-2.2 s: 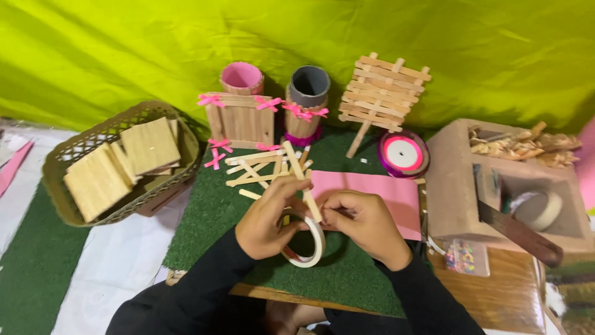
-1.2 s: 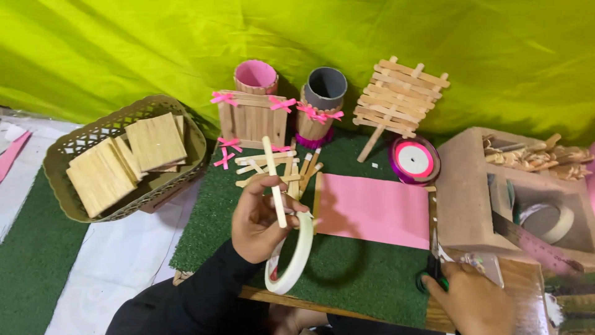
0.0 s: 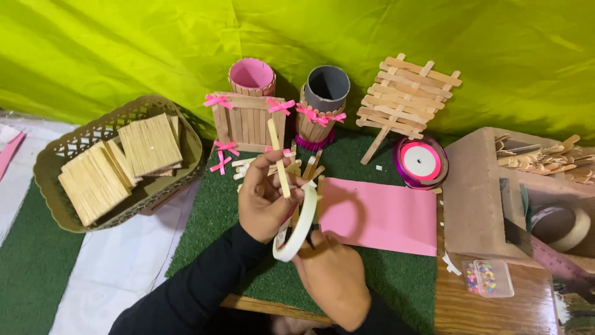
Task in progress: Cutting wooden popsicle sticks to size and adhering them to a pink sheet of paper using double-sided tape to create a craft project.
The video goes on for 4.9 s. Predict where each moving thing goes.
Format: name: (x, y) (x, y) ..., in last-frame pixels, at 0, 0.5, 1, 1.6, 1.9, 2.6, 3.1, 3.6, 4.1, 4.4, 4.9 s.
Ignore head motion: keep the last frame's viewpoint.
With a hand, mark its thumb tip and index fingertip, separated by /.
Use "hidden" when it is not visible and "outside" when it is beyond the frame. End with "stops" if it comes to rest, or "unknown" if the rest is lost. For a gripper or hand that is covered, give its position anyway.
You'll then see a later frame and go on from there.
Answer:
white double-sided tape roll: (295, 222) (287, 234) (288, 248) (292, 257) (293, 258) (294, 258) (294, 257) (280, 261) (268, 240) stops
black and green scissors: (311, 234) (309, 248) (354, 248) (346, 248) (347, 249) (351, 250) (351, 243) (343, 247) (355, 234) (349, 236) (349, 228)
wooden popsicle stick: (279, 158) (270, 165) (283, 177) (294, 185) (296, 188) (298, 189) (301, 192) (292, 201) (271, 177) (318, 175) (327, 173)
small white piece of tape: hidden hidden hidden hidden hidden (324, 217) (323, 210) (309, 217) (327, 204) hidden hidden
left hand: (301, 196)/(281, 154) (293, 203)/(273, 162) (296, 215)/(287, 175) (303, 222)/(297, 186) (307, 225)/(299, 186) (306, 225)/(303, 189) (300, 217)/(305, 194) (294, 227)/(295, 203) (267, 211)/(275, 179) (308, 213)/(325, 177) (316, 198)/(332, 175)
right hand: (297, 250)/(299, 243) (325, 259)/(324, 248) (365, 282)/(363, 239) (356, 291)/(355, 242) (355, 291)/(353, 245) (365, 276)/(359, 248) (366, 260)/(367, 229) (359, 259)/(359, 234) (375, 248)/(372, 219) (368, 249)/(365, 219) (369, 248)/(366, 216)

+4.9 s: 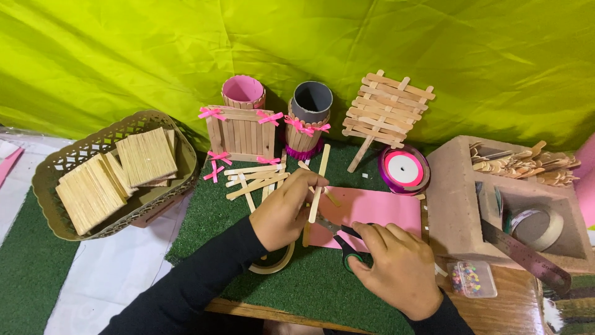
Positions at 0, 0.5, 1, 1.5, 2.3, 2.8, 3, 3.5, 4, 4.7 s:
black and green scissors: (339, 233) (339, 224) (406, 233) (391, 237) (387, 231) stops
wooden popsicle stick: (319, 183) (304, 172) (289, 169) (311, 178) (320, 187) (312, 178) (307, 172) (300, 177) (307, 189) (303, 188)
small white piece of tape: hidden hidden hidden (311, 226) (319, 255) (320, 247) (322, 246) (328, 227) (333, 211) (317, 217)
left hand: (309, 207)/(324, 185) (311, 198)/(307, 167) (304, 191)/(296, 164) (312, 222)/(316, 171) (318, 254)/(325, 182) (320, 245)/(315, 173) (322, 244)/(311, 168) (304, 195)/(306, 177) (306, 202)/(298, 175) (305, 200)/(298, 187)
right hand: (360, 254)/(356, 224) (350, 253)/(368, 223) (411, 269)/(418, 243) (394, 258)/(391, 236) (320, 253)/(327, 248) (319, 244)/(327, 243) (321, 244)/(328, 244) (344, 232)/(349, 228) (337, 218)/(338, 218) (321, 220)/(320, 221)

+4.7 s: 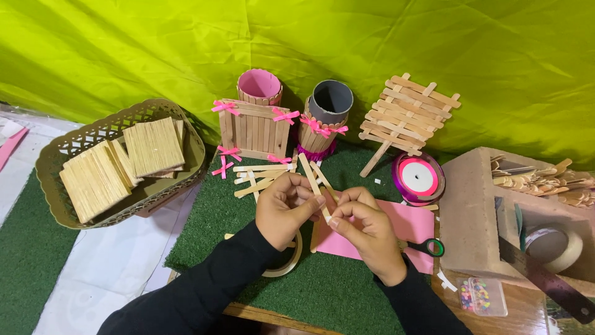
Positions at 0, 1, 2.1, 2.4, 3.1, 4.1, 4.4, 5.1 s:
wooden popsicle stick: (316, 189) (318, 193) (336, 180) (336, 183) (339, 189) (338, 193) (338, 193) (348, 204)
small white piece of tape: (329, 220) (328, 215) hidden hidden (341, 221) hidden hidden hidden
left hand: (318, 202)/(311, 187) (319, 207)/(314, 193) (335, 196)/(334, 191) (336, 197)/(334, 193) (338, 200)/(337, 195) (338, 204)/(337, 200) (337, 202)/(337, 199) (347, 216)/(351, 189)
right hand: (333, 224)/(333, 224) (332, 221)/(335, 222) (343, 220)/(344, 217) (342, 222)/(344, 217) (352, 222)/(350, 215) (349, 220)/(350, 222) (349, 220)/(352, 221) (413, 192)/(418, 199)

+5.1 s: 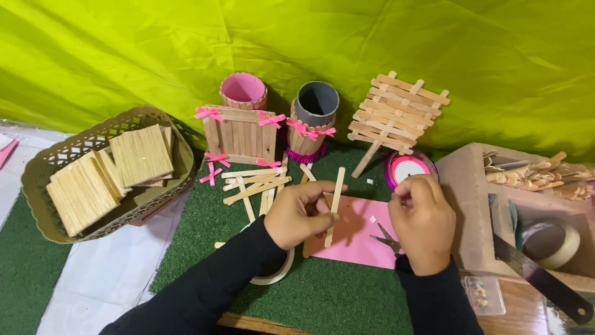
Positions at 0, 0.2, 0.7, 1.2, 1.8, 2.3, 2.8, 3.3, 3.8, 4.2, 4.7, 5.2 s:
wooden popsicle stick: (335, 207) (339, 217) (312, 169) (272, 141) (310, 163) (342, 167) (320, 219) (314, 223) stops
left hand: (334, 219)/(338, 191) (335, 230)/(344, 203) (317, 181)/(313, 171) (279, 150)/(277, 145) (305, 180)/(306, 172) (322, 191)/(320, 177) (298, 230)/(299, 203) (301, 234)/(300, 202) stops
right hand: (399, 192)/(403, 199) (369, 195)/(371, 182) (341, 207)/(345, 202) (338, 204)/(348, 200) (324, 175)/(325, 167) (345, 171)/(342, 171) (327, 213)/(324, 217) (324, 218)/(318, 220) stops

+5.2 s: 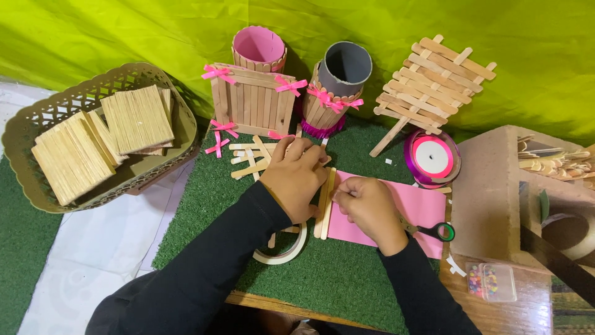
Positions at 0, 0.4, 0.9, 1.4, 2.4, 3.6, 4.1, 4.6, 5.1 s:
wooden popsicle stick: (328, 204) (328, 204) (328, 204) (329, 204) (334, 207) (377, 231) stops
left hand: (318, 214)/(320, 179) (319, 214)/(319, 179) (318, 214)/(319, 179) (318, 214)/(319, 179) (312, 211)/(328, 172) (327, 186)/(323, 182) (340, 174)/(348, 160) stops
right hand: (340, 198)/(335, 201) (340, 198)/(336, 203) (341, 199)/(336, 204) (340, 198)/(339, 200) (336, 246)/(334, 246) (365, 160)/(365, 148) (351, 165)/(355, 163) (352, 169)/(353, 164) (351, 169)/(357, 164)

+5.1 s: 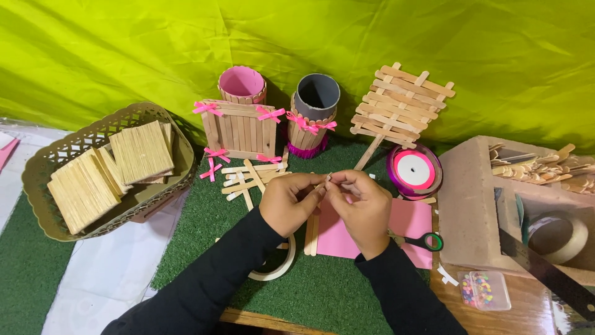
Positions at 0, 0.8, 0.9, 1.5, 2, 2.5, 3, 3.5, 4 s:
wooden popsicle stick: (319, 187) (314, 184) (305, 171) (295, 175) (295, 174) (298, 175) (299, 176) (299, 176) (294, 176)
left hand: (320, 192)/(326, 181) (315, 187)/(321, 174) (306, 176)/(312, 163) (297, 162)/(299, 154) (297, 159)/(294, 154) (300, 163)/(299, 159) (302, 164)/(299, 158) (302, 167)/(300, 161) (290, 160)/(292, 156)
right hand: (327, 185)/(332, 180) (335, 179)/(333, 187) (335, 183)/(333, 190) (296, 202)/(296, 203) (302, 207)/(297, 208) (301, 210)/(302, 214) (304, 207)/(301, 209) (299, 209)/(297, 211) (298, 210)/(298, 210)

